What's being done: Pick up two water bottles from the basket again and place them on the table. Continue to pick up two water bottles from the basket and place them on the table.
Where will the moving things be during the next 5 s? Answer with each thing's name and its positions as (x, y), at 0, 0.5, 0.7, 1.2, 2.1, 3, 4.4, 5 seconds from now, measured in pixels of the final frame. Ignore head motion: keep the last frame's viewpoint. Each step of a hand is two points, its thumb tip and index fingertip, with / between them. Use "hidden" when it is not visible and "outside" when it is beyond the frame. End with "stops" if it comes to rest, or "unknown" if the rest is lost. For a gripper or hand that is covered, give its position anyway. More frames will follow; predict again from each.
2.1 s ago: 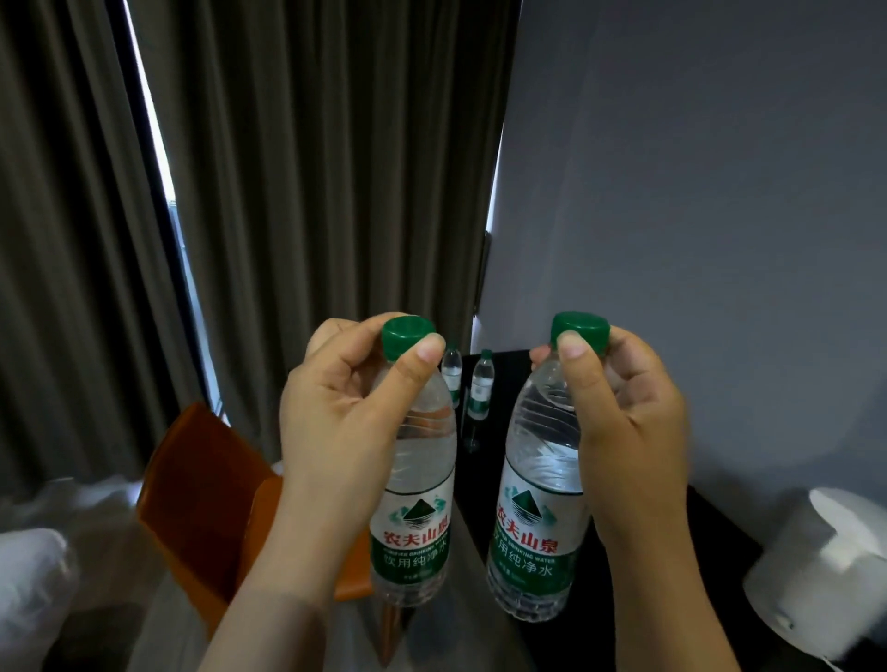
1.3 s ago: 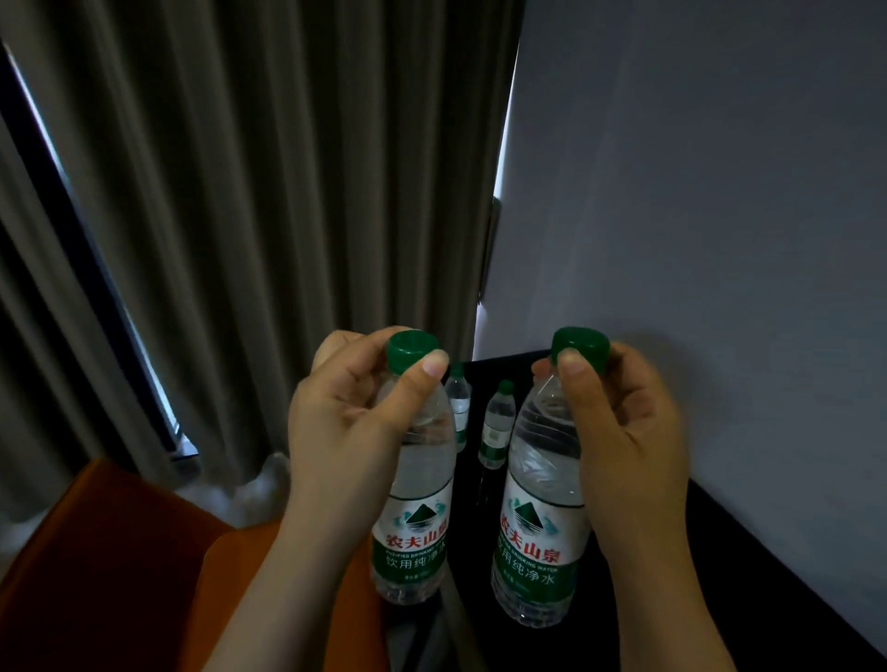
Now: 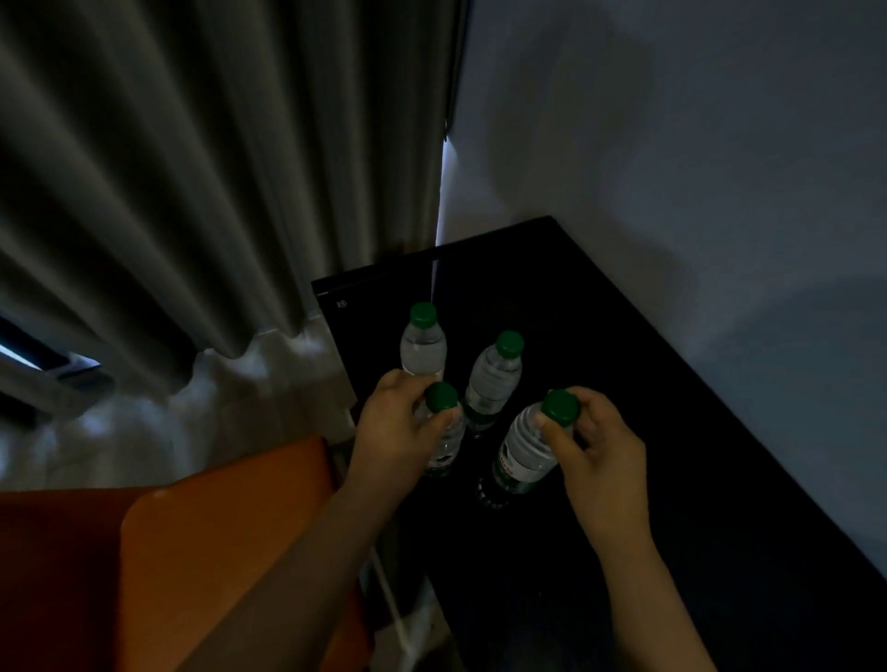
green-capped water bottle: (442, 432) (450, 423) (449, 422) (445, 418) (444, 407) (444, 407) hidden hidden
left hand: (454, 408)/(444, 391) (465, 397)/(458, 373) (464, 397)/(454, 370) (462, 397)/(454, 370) (461, 538)/(476, 487) outside unknown
right hand: (540, 419)/(550, 402) (530, 412)/(539, 396) (525, 421)/(537, 401) (530, 440)/(549, 405) (557, 573)/(572, 541) unknown

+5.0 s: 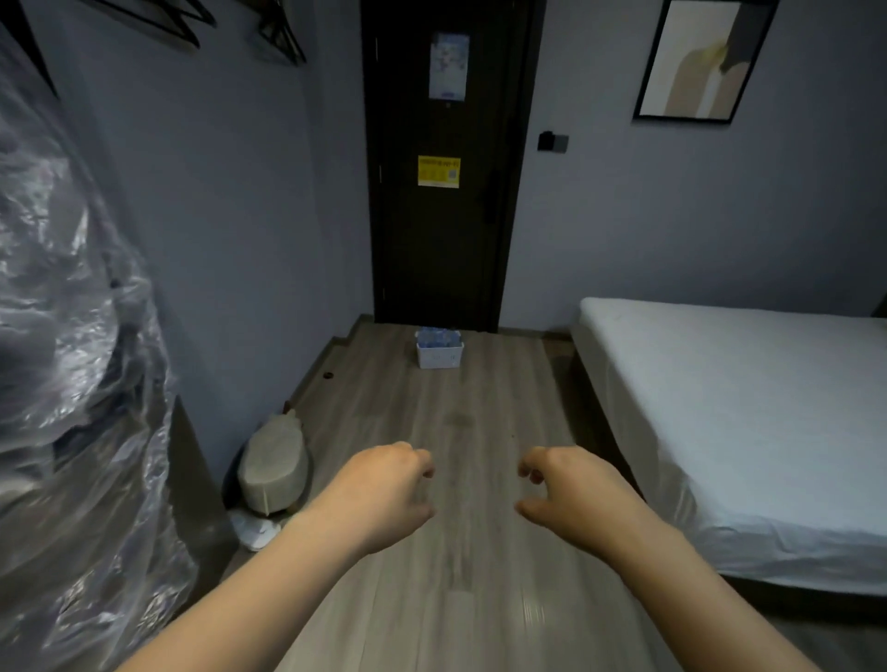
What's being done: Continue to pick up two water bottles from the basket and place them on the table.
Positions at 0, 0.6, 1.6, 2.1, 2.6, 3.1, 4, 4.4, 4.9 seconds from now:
left hand: (439, 493)/(437, 460) (443, 349)/(444, 339) (448, 271)/(447, 268) (436, 256)/(434, 255) (431, 254)/(430, 254) (441, 247)/(439, 248) (432, 259)/(431, 262) (434, 287)/(431, 289) (437, 319)/(435, 319)
right hand: (511, 499)/(513, 464) (490, 357)/(492, 346) (479, 273)/(481, 270) (463, 260)/(465, 259) (456, 258)/(458, 257) (470, 250)/(470, 250) (457, 261)/(459, 263) (455, 288)/(457, 290) (452, 320)/(454, 321)

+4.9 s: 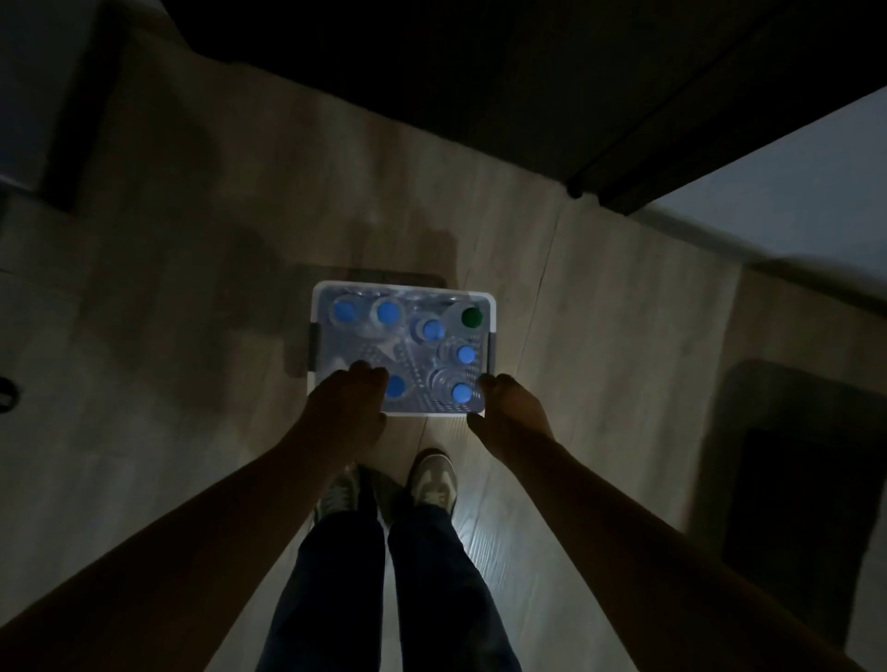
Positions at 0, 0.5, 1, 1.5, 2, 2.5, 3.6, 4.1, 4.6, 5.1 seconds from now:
blue-capped water bottle: (396, 385) (396, 385) (399, 388) (378, 393) (308, 429) hidden hidden hidden hidden hidden
blue-capped water bottle: (457, 389) (457, 389) (452, 386) (452, 394) (477, 425) hidden hidden hidden hidden hidden
left hand: (387, 407)/(384, 373) (397, 393)/(392, 360) (403, 395)/(404, 366) (387, 413)/(377, 383) (301, 508)/(259, 449) unknown
right hand: (470, 409)/(477, 380) (453, 397)/(459, 372) (450, 398)/(458, 366) (449, 415)/(462, 385) (473, 489)/(513, 419) unknown

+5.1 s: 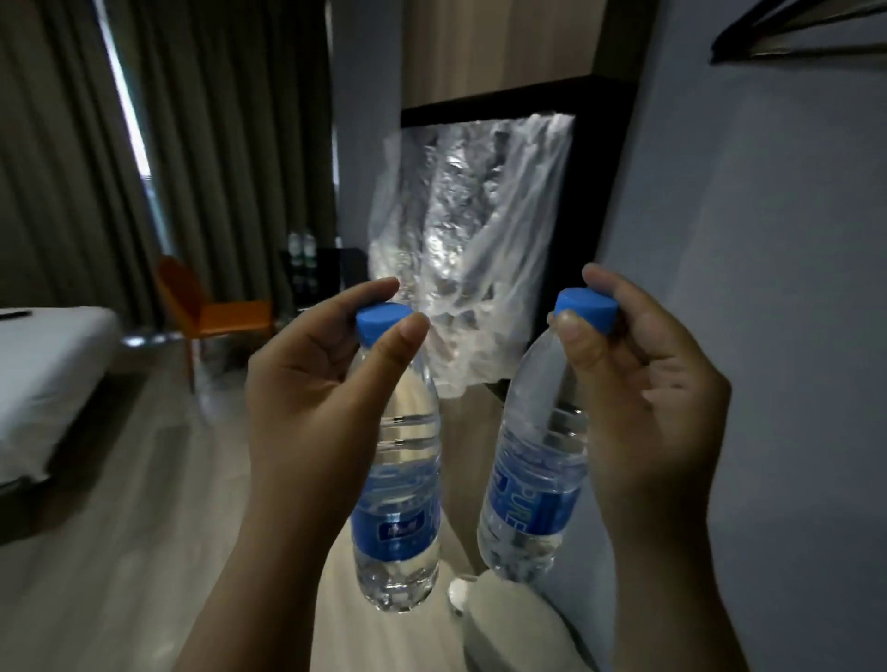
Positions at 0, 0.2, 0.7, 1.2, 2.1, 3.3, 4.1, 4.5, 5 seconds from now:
blue-capped water bottle: (398, 464) (356, 421) (213, 355) (138, 286) (200, 229) (212, 196) (222, 197) (241, 205) (263, 220)
blue-capped water bottle: (541, 443) (475, 391) (304, 338) (207, 284) (237, 228) (234, 197) (241, 198) (262, 207) (281, 216)
left hand: (424, 319)/(399, 275) (355, 296)/(331, 254) (202, 268)/(181, 240) (137, 226)/(127, 208) (200, 198)/(191, 188) (214, 180)/(210, 174) (228, 186)/(227, 182) (248, 196)/(247, 192) (268, 214)/(267, 210)
right hand: (573, 325)/(593, 269) (485, 294)/(496, 245) (303, 265)/(311, 235) (214, 231)/(225, 210) (236, 202)/(241, 189) (234, 182)/(239, 176) (245, 190)/(249, 184) (264, 201)/(267, 194) (282, 212)/(285, 205)

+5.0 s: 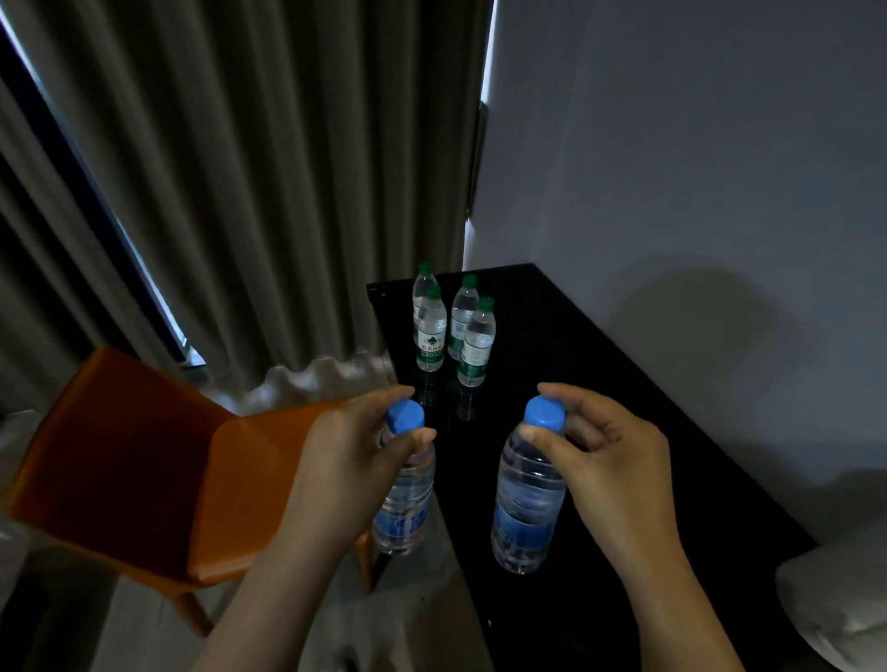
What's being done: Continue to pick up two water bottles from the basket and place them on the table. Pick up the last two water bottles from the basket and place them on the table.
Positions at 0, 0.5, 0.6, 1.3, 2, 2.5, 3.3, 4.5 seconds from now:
blue-capped water bottle: (406, 482) (406, 374) (404, 363) (431, 336) (441, 336) (441, 336) (441, 336) (419, 319)
blue-capped water bottle: (528, 489) (482, 398) (475, 388) (471, 364) (475, 373) (478, 363) stops
left hand: (427, 435)/(415, 389) (423, 347)/(418, 318) (422, 336)/(417, 311) (444, 323)/(441, 310) (452, 326)/(452, 315) (451, 326)/(450, 316) (451, 324)/(450, 314) (456, 403)/(480, 398)
right hand: (520, 434)/(537, 391) (483, 365)/(492, 330) (478, 359)/(487, 326) (476, 348)/(482, 313) (479, 350)/(485, 327) (482, 344)/(489, 324) (488, 343)/(508, 319) (480, 473)/(502, 472)

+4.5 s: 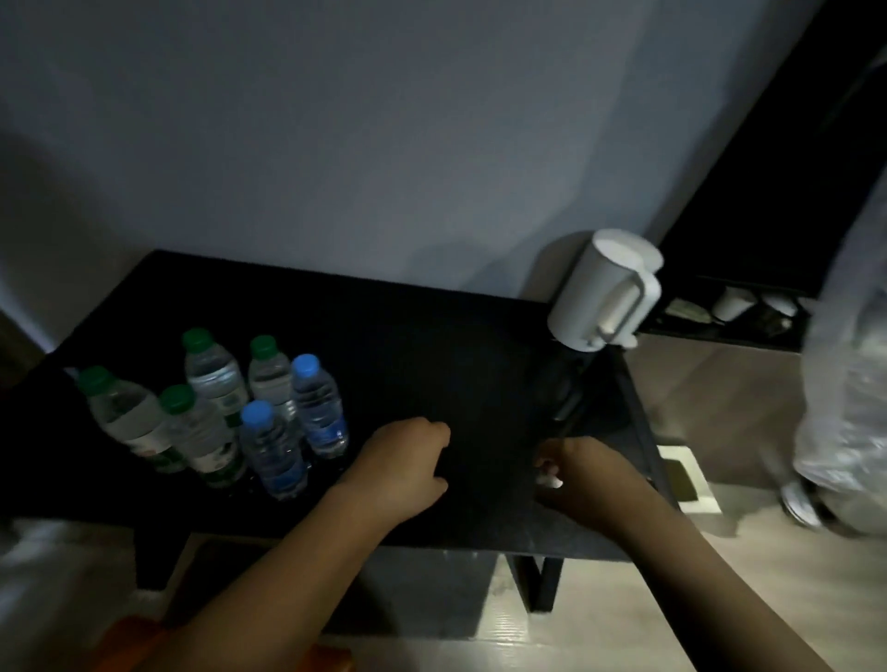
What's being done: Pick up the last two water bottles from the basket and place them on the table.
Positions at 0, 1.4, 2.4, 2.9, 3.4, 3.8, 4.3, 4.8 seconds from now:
left hand: (451, 470)/(454, 440) outside outside outside outside outside outside outside
right hand: (537, 488)/(532, 465) outside outside outside outside outside outside outside

